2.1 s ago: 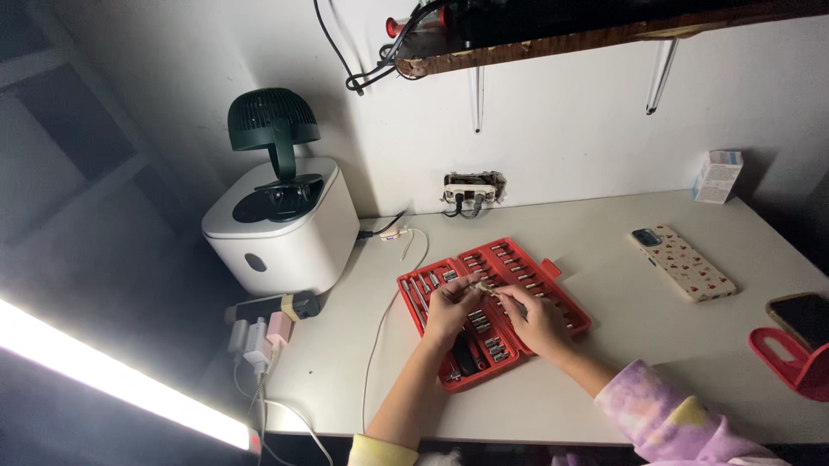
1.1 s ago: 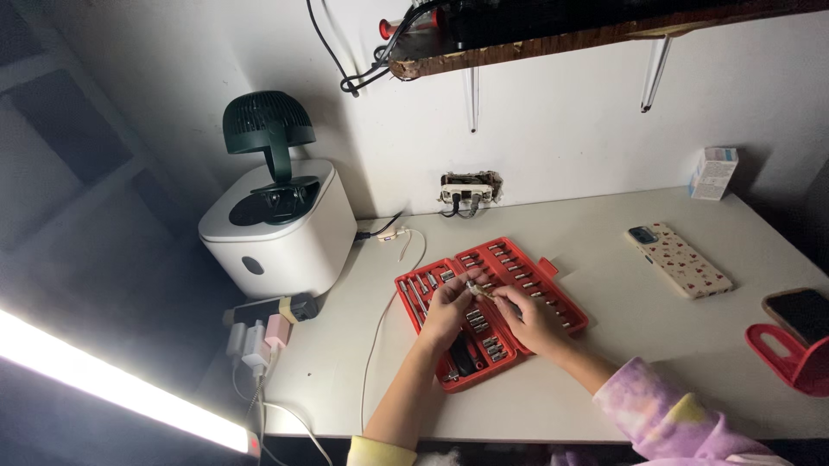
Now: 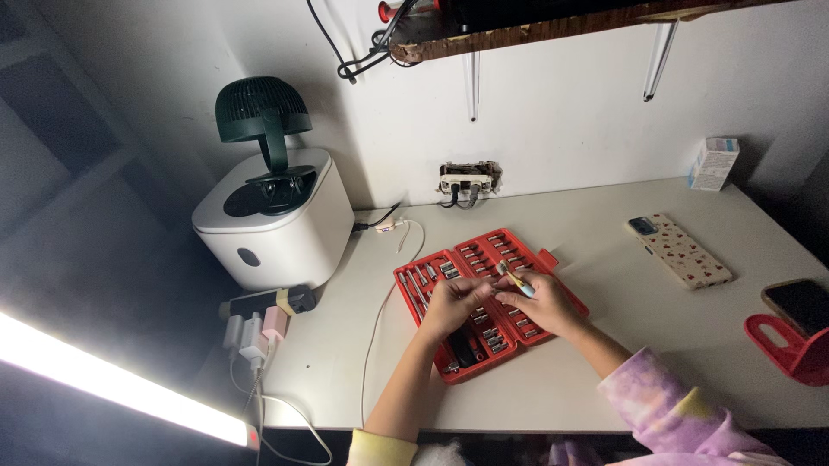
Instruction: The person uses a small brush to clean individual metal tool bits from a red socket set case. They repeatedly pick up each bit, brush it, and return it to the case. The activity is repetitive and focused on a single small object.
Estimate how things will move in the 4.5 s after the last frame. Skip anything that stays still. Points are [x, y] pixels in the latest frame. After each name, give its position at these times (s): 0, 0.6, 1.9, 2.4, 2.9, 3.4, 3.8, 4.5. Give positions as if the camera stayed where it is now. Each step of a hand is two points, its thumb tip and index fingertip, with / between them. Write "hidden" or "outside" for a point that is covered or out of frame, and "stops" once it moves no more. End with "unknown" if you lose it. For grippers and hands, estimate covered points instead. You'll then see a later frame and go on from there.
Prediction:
small toothbrush with light blue handle: [517, 281] [493, 316] [498, 318] [498, 317] [498, 316] [499, 310] [498, 308] [502, 294]
chrome socket bit: [490, 285] [463, 279] hidden hidden hidden hidden hidden hidden
chrome socket bit: hidden hidden hidden hidden hidden hidden [470, 307] [480, 290]
left hand: [488, 289]/[492, 282] [466, 274]/[467, 267] [469, 328]/[481, 307] [465, 318]/[482, 308] [462, 314]/[484, 307] [475, 316]/[482, 309] [476, 313]/[482, 307] [485, 296]/[490, 288]
right hand: [500, 299]/[501, 287] [490, 330]/[491, 316] [491, 329]/[496, 322] [490, 329]/[491, 320] [490, 329]/[493, 322] [492, 325]/[496, 317] [492, 321]/[491, 304] [490, 305]/[490, 299]

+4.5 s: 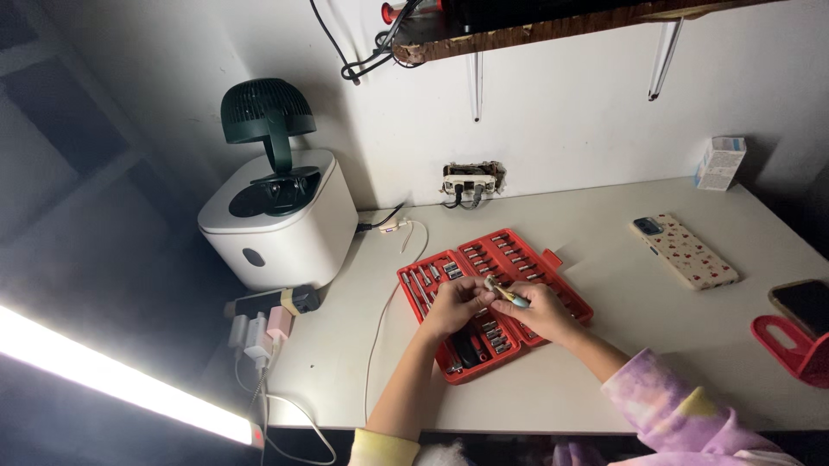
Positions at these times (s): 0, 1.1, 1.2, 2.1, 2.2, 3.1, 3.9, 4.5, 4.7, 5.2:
small toothbrush with light blue handle: [506, 294] [496, 282] [492, 284] [486, 295] [486, 294] [487, 293] [490, 288] [495, 282] [489, 290] [489, 291]
chrome socket bit: [484, 290] [472, 278] [470, 278] hidden hidden hidden hidden [475, 281] stops
left hand: [489, 296]/[494, 288] [474, 277]/[486, 276] [479, 281]/[488, 281] [467, 271]/[477, 277] [466, 271]/[477, 277] [468, 270]/[476, 276] [473, 281]/[483, 276] [479, 288]/[485, 267] stops
right hand: [495, 305]/[494, 299] [503, 286]/[502, 265] [498, 290]/[498, 274] [642, 248]/[677, 229] [643, 247]/[683, 232] [632, 248]/[667, 211] [498, 301]/[489, 276] [509, 293]/[493, 272] [504, 301]/[485, 280] [502, 303]/[483, 282]

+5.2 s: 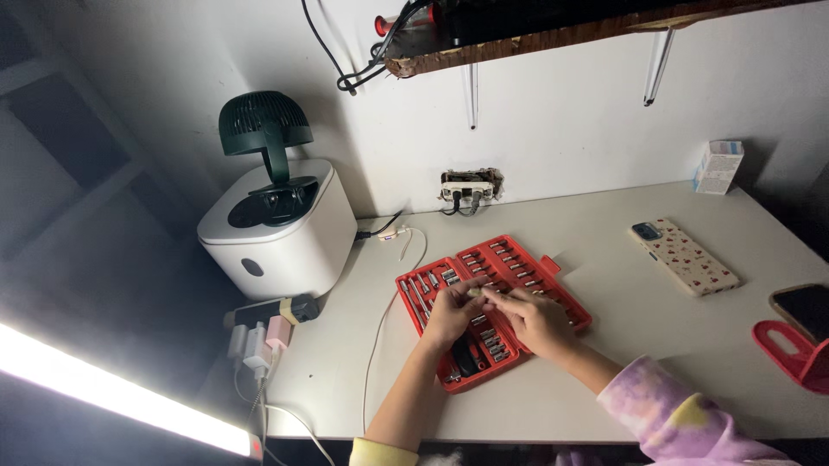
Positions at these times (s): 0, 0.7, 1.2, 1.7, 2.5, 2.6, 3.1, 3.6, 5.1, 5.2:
left hand: [484, 297]/[487, 277] [480, 294]/[484, 275] [480, 293]/[486, 276] [476, 292]/[481, 272] [480, 293]/[484, 272] [481, 294]/[485, 274] [483, 300]/[477, 260] [486, 299]/[474, 260] [468, 282]/[485, 276] [468, 281]/[487, 278]

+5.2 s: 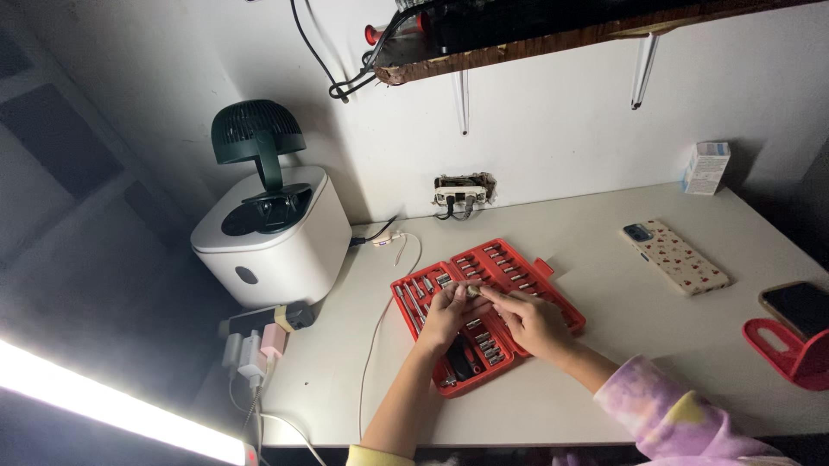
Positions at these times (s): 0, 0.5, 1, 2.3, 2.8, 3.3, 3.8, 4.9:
left hand: [461, 286]/[479, 282] [455, 281]/[479, 285] [451, 278]/[479, 285] [480, 302]/[479, 292] [480, 305]/[480, 294] [481, 305]/[481, 294] [480, 303]/[480, 292] [465, 286]/[473, 279]
right hand: [497, 308]/[482, 287] [502, 305]/[486, 282] [493, 313]/[475, 294] [500, 303]/[490, 288] [500, 304]/[489, 289] [499, 306]/[487, 292] [502, 309]/[489, 293] [508, 296]/[498, 278]

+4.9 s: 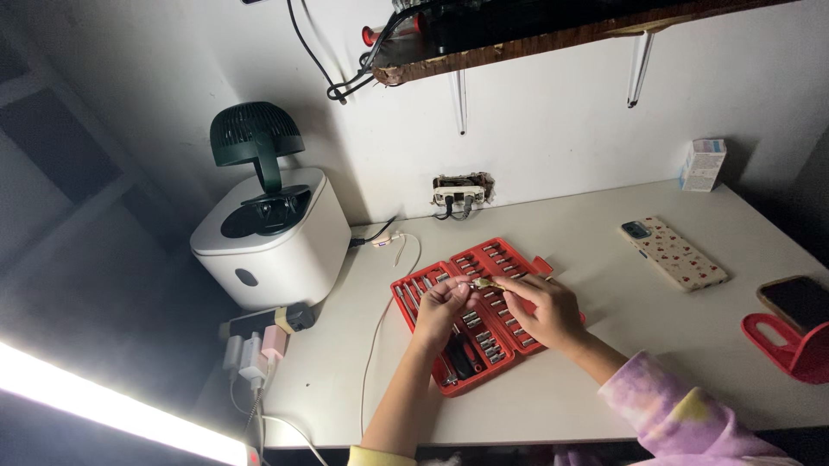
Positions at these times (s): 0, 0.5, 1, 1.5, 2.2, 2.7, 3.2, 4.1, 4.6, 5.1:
small toothbrush with light blue handle: [497, 286] [497, 285] [500, 285] [496, 288] [499, 281] [507, 300] stops
chrome socket bit: [473, 285] [472, 285] [475, 290] [471, 287] [471, 287] [481, 299] [481, 302] [471, 318] stops
left hand: [464, 286]/[471, 279] [467, 288]/[475, 282] [475, 294]/[480, 282] [465, 286]/[477, 282] [466, 284]/[477, 294] [483, 301]/[488, 297] [485, 305]/[489, 304] [472, 331]/[479, 312] [472, 324]/[477, 305] [477, 330]/[479, 316]
right hand: [507, 295]/[496, 277] [506, 294]/[494, 276] [508, 292]/[498, 275] [507, 297]/[494, 278] [506, 292]/[501, 273] [494, 304]/[492, 290] [496, 304]/[498, 292] [501, 302]/[504, 291] stops

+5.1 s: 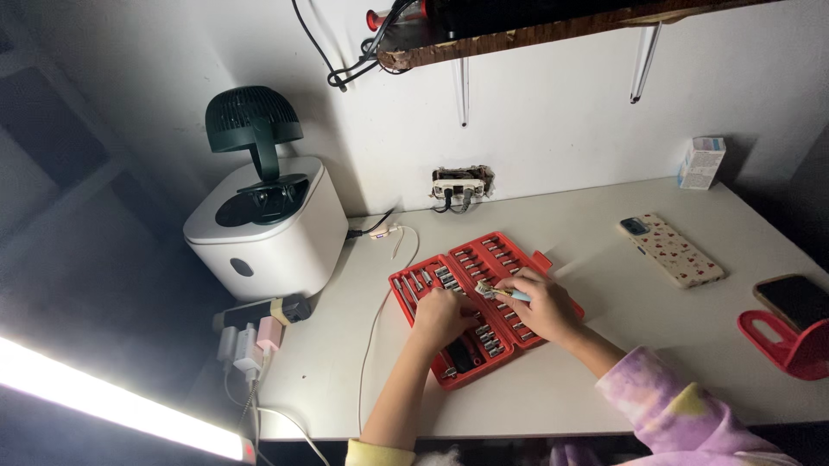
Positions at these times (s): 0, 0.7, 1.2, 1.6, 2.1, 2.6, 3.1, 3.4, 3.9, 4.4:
small toothbrush with light blue handle: [505, 293] [502, 298] [480, 313] [480, 316] [489, 284] [484, 287] stops
chrome socket bit: hidden [453, 293] [452, 277] [447, 272] [454, 276] [459, 278] [461, 281] stops
left hand: [473, 325]/[475, 310] [457, 297]/[453, 288] [450, 284]/[448, 273] [442, 275]/[446, 271] [447, 276]/[456, 264] [454, 281]/[460, 272] [459, 284]/[463, 274] [460, 285]/[464, 274] [463, 286]/[469, 274] [471, 291]/[472, 272]
right hand: [500, 298]/[503, 288] [495, 305]/[498, 294] [481, 322]/[482, 312] [483, 324]/[480, 316] [487, 290]/[482, 283] stops

